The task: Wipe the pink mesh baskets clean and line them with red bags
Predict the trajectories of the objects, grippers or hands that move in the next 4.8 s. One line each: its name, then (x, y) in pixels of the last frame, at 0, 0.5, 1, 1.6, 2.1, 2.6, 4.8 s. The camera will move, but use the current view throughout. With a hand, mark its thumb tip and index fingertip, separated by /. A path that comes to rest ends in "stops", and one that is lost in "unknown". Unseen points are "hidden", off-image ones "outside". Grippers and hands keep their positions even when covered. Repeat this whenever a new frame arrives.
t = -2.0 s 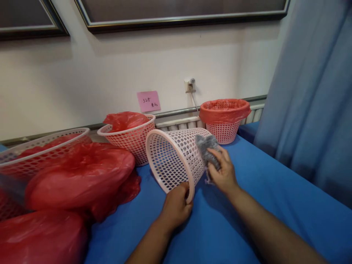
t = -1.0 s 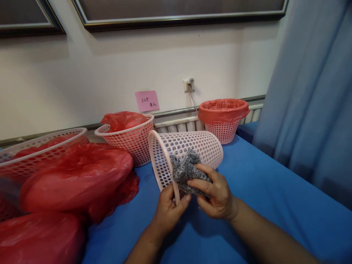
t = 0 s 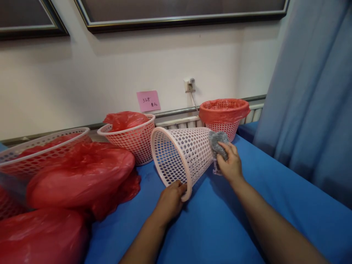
gray cleaning cloth: (219, 146) (196, 157) (191, 166) (210, 147) (212, 147) (189, 170) (224, 147)
left hand: (183, 196)/(191, 193) (186, 187)/(191, 182) (190, 196)/(197, 192) (184, 197)/(192, 195) (185, 191)/(191, 189) unknown
right hand: (219, 156)/(218, 145) (208, 171)/(201, 159) (194, 186)/(187, 174) (213, 159)/(210, 148) (214, 158)/(211, 149) (198, 190)/(187, 179) (224, 151)/(225, 141)

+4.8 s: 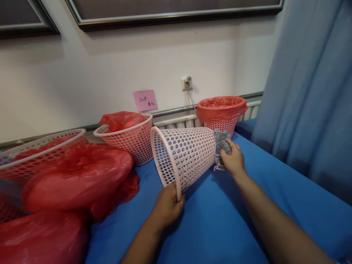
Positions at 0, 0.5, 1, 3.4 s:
gray cleaning cloth: (222, 145) (206, 146) (192, 164) (221, 148)
right hand: (221, 149)/(223, 139) (213, 160)/(209, 147) (203, 181)/(191, 167) (222, 150)/(221, 141)

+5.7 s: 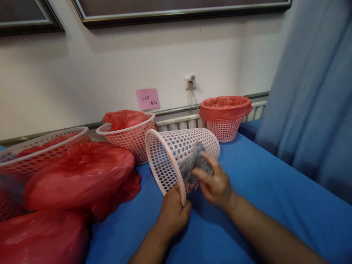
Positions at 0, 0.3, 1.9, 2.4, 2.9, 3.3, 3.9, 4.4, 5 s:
empty pink mesh basket: (180, 158) (182, 161) (176, 162) (182, 150) (177, 145) stops
gray cleaning cloth: (195, 164) (219, 145) (224, 156) (227, 167) (229, 157) (211, 167) (212, 150) (209, 157) (205, 179)
left hand: (187, 203)/(197, 185) (189, 208)/(202, 188) (149, 188)/(150, 178) (158, 152)/(148, 132) (189, 143)/(186, 136) stops
right hand: (203, 177)/(192, 170) (220, 157)/(217, 142) (224, 152)/(224, 142) (226, 160)/(225, 151) (229, 155)/(233, 144) (213, 167)/(210, 155) (214, 160)/(213, 145) (211, 163)/(208, 152) (209, 183)/(203, 179)

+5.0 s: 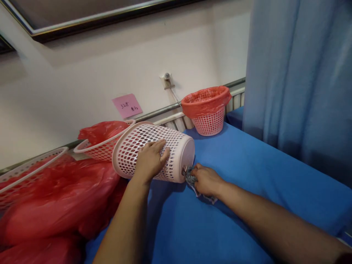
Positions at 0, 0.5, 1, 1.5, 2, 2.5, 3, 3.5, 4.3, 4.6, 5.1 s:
gray cleaning cloth: (193, 180) (199, 162) (193, 167) (199, 163) (185, 163) (192, 150) (197, 170) (187, 174) (197, 162) (192, 161) (192, 169)
right hand: (196, 183)/(191, 180) (201, 162)/(195, 153) (201, 171)/(194, 165) (203, 163)/(197, 156) (195, 171)/(184, 161) (196, 158)/(190, 146) (196, 164)/(192, 162) (195, 181)/(184, 179) (201, 166)/(195, 160) (198, 170)/(190, 164) (197, 173)/(192, 170)

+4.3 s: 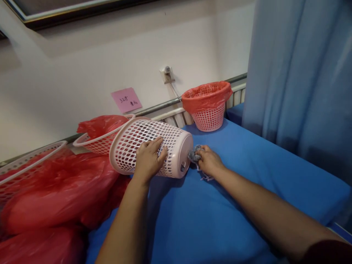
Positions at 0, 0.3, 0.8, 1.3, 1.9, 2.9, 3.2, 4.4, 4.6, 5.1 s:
gray cleaning cloth: (196, 157) (192, 156) (191, 163) (192, 164) (192, 162) (191, 149) (189, 153) (193, 159) (192, 171) (192, 161)
right hand: (200, 160)/(194, 155) (198, 164)/(190, 159) (196, 167)/(191, 165) (196, 167)/(190, 164) (197, 165)/(191, 160) (197, 156)/(190, 145) (196, 160)/(186, 150) (197, 165)/(190, 156) (195, 171)/(187, 170) (197, 165)/(189, 157)

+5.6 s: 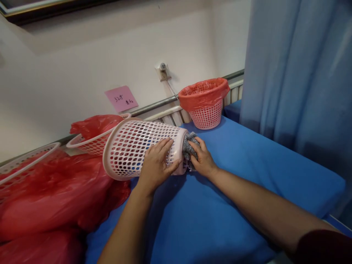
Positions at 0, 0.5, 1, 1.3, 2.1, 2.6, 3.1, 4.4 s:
empty pink mesh basket: (145, 149) (146, 149) (147, 150) (146, 150) (146, 151) (160, 149) (159, 157) (173, 149)
gray cleaning cloth: (190, 147) (191, 151) (192, 141) (192, 167) (200, 182) (202, 160) (201, 157) (183, 177)
left hand: (178, 159)/(174, 141) (179, 157)/(175, 140) (178, 157)/(174, 140) (179, 157)/(174, 140) (128, 156)/(106, 144) (166, 181)/(165, 172) (143, 175)/(135, 168) (160, 179)/(159, 186)
right hand: (192, 155)/(187, 142) (193, 154)/(185, 146) (195, 147)/(190, 135) (198, 169)/(190, 170) (201, 176)/(191, 177) (202, 159)/(194, 154) (199, 155)/(197, 149) (191, 181)/(179, 176)

